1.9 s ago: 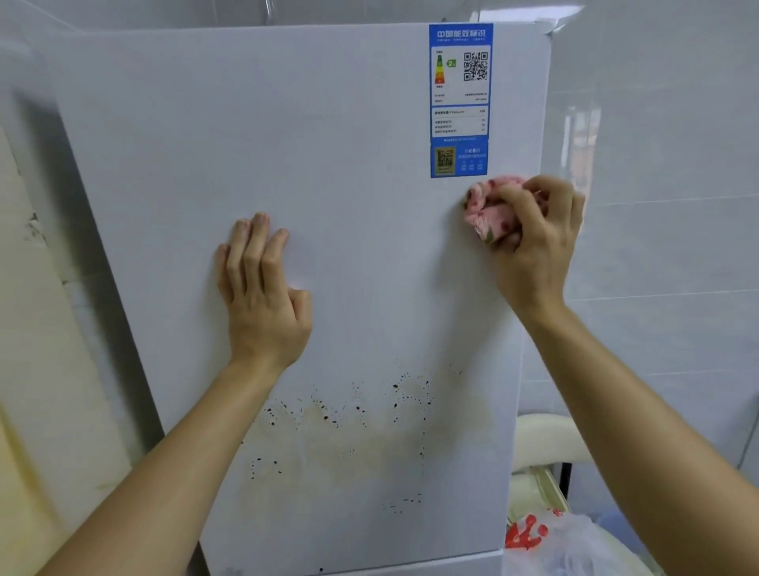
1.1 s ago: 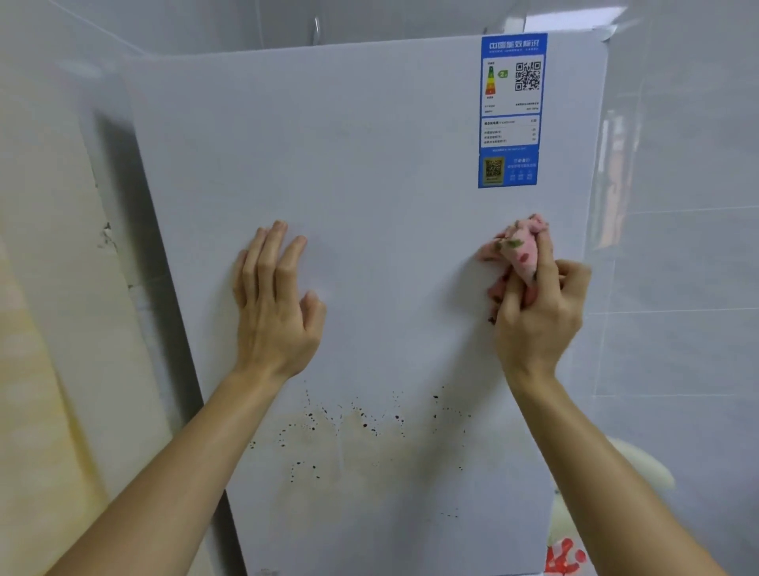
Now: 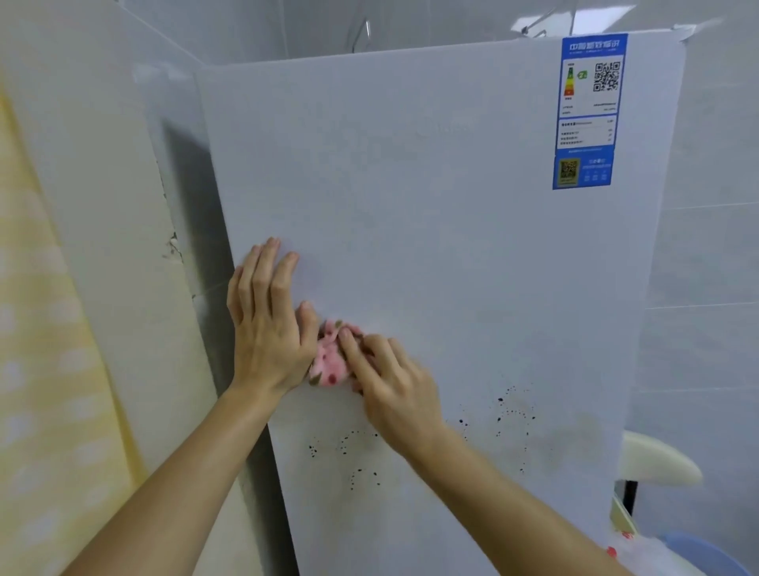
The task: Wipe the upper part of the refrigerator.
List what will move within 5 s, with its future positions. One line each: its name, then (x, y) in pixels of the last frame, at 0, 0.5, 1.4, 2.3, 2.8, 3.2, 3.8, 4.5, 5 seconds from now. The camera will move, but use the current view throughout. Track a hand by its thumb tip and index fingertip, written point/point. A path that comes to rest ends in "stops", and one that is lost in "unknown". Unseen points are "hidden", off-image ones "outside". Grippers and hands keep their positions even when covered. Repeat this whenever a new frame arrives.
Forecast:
pink patterned cleaning cloth: (334, 354) (366, 224) (254, 352) (276, 459) (311, 378) (313, 412) (305, 446) (315, 451) (306, 443)
left hand: (300, 298)/(286, 251) (291, 304)/(276, 256) (214, 308)/(192, 260) (197, 323)/(185, 271) (236, 340)/(254, 328) (299, 393)/(296, 368) (270, 415)/(286, 389) (286, 424)/(292, 388) (324, 425)/(346, 416)
right hand: (379, 355)/(354, 326) (394, 243)/(399, 197) (301, 352)/(282, 328) (313, 446)/(288, 426) (313, 368)/(309, 361) (319, 393)/(285, 407) (328, 425)/(329, 438) (327, 421)/(333, 421) (331, 411)/(309, 402)

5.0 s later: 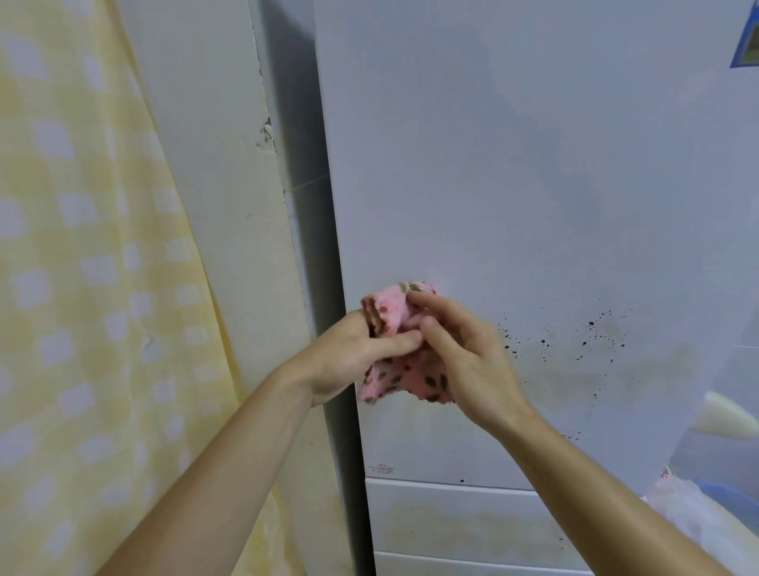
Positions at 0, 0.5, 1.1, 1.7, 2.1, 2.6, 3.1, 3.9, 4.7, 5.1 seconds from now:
pink patterned cleaning cloth: (401, 338) (395, 375) (391, 310) (384, 287) (385, 334) (368, 296) (380, 378) (377, 391) (400, 378) (403, 294)
left hand: (420, 323)/(437, 319) (390, 346)/(388, 349) (374, 289)/(368, 294) (310, 248)/(280, 204) (300, 254)/(276, 207) (298, 250)/(274, 207) (304, 282)/(277, 241) (306, 291)/(282, 252) stops
right hand: (428, 311)/(406, 301) (417, 340)/(424, 354) (391, 312)/(385, 306) (364, 302)/(365, 262) (370, 351)/(379, 308) (361, 307)/(362, 270) (378, 391)/(367, 356) (388, 395)/(352, 380) (412, 388)/(368, 372) (399, 297)/(382, 268)

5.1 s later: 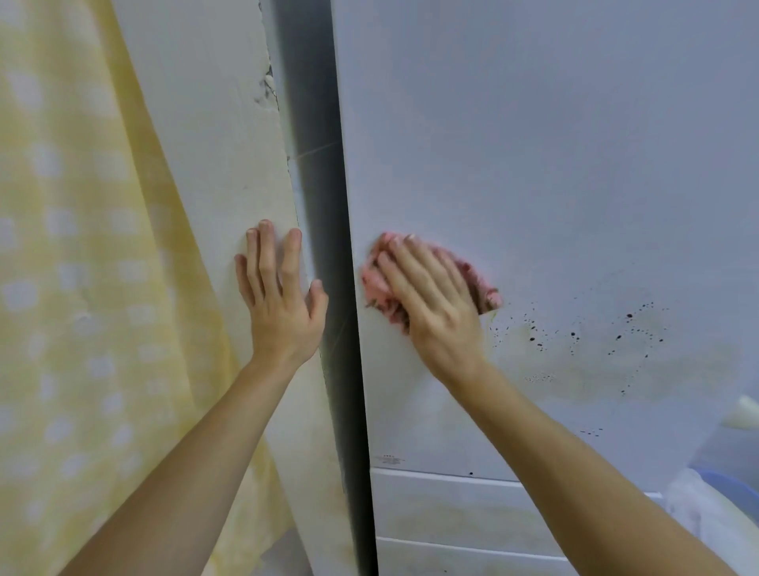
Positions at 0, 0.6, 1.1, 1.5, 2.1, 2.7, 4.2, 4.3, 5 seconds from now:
pink patterned cleaning cloth: (421, 279) (446, 311) (459, 390) (510, 242) (542, 325) (554, 392) (638, 374) (646, 400) (719, 338)
left hand: (308, 278)/(284, 231) (330, 278)/(312, 232) (395, 285)/(392, 241) (397, 288)/(394, 240) (435, 300)/(444, 246) (474, 303)/(497, 246) (547, 307)/(564, 247) (548, 308)/(566, 246) (573, 306)/(600, 248)
right hand: (415, 282)/(399, 250) (481, 299)/(459, 289) (477, 382)/(449, 377) (558, 229)/(532, 214) (574, 305)/(556, 296) (584, 387)/(540, 378) (658, 364)/(643, 351) (678, 399)/(639, 381) (731, 336)/(737, 316)

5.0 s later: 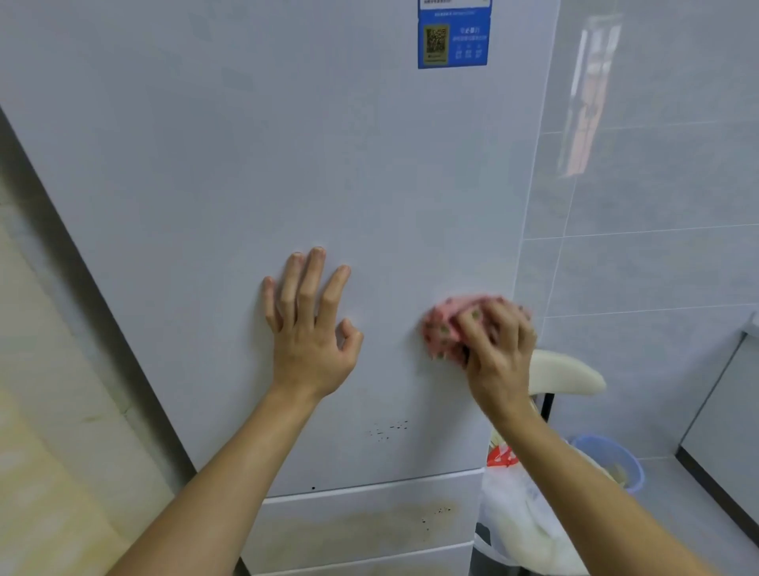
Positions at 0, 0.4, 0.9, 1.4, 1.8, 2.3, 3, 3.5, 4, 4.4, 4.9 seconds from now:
pink patterned cleaning cloth: (460, 328) (480, 238) (435, 380) (442, 179) (369, 361) (290, 254) (190, 129) (227, 370) (244, 381) (210, 415) (239, 448)
left hand: (335, 316)/(334, 263) (337, 316)/(333, 263) (338, 315)/(334, 262) (337, 313)/(303, 262) (295, 321)/(271, 274) (242, 307)/(214, 259) (193, 306)/(158, 259) (164, 338)/(131, 280) (207, 352)/(252, 363) (214, 417)/(221, 408) (230, 411)/(245, 412)
right hand: (472, 324)/(464, 307) (508, 241)/(493, 220) (455, 376)/(441, 355) (470, 180)/(449, 150) (398, 349)/(364, 336) (312, 254)/(300, 229) (218, 130)/(211, 100) (261, 360)/(238, 344) (256, 367)/(252, 345) (237, 407)/(257, 370) (253, 426)/(264, 407)

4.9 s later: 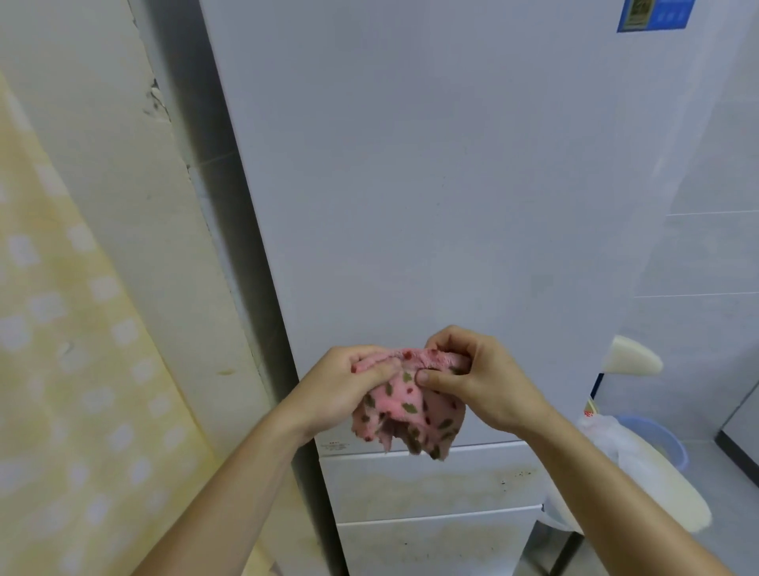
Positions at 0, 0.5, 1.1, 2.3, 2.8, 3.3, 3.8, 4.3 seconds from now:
pink patterned cleaning cloth: (408, 398) (425, 393) (442, 386) (432, 396) (398, 396) (419, 326) (389, 313) (337, 216)
left hand: (400, 364)/(407, 366) (414, 409)/(423, 376) (418, 367)/(428, 356) (438, 387)/(420, 365) (364, 358)/(365, 373) (300, 292)/(303, 302) (247, 288)/(232, 269) (240, 286)/(225, 255)
right hand: (416, 379)/(426, 363) (433, 379)/(429, 336) (447, 374)/(435, 309) (420, 357)/(424, 339) (412, 363)/(418, 366) (404, 304)/(408, 305) (373, 332)/(363, 305) (288, 252)/(302, 196)

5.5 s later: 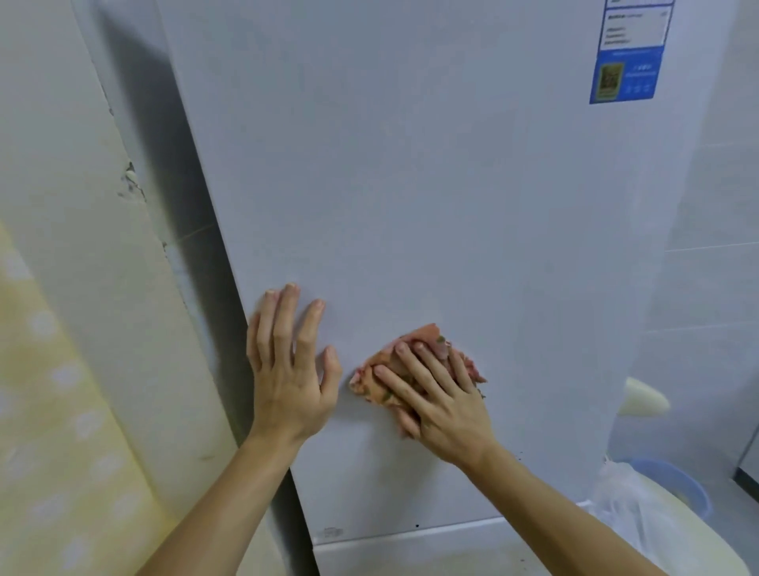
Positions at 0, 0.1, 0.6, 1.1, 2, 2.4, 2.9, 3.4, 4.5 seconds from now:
pink patterned cleaning cloth: (415, 371) (437, 310) (477, 334) (557, 161) (629, 196) (599, 353) (636, 215) (606, 364) (461, 291)
left hand: (324, 339)/(311, 296) (324, 339)/(312, 296) (348, 333)/(326, 282) (388, 335)/(357, 282) (412, 329)/(376, 282) (415, 329)/(377, 282) (413, 331)/(376, 282) (412, 332)/(376, 281) (320, 367)/(299, 325)
right hand: (395, 391)/(381, 357) (410, 327)/(406, 285) (444, 354)/(450, 308) (515, 168)/(533, 112) (595, 202)/(611, 154) (568, 362)/(590, 320) (634, 219)/(660, 175) (576, 359)/(614, 324) (438, 295)/(446, 249)

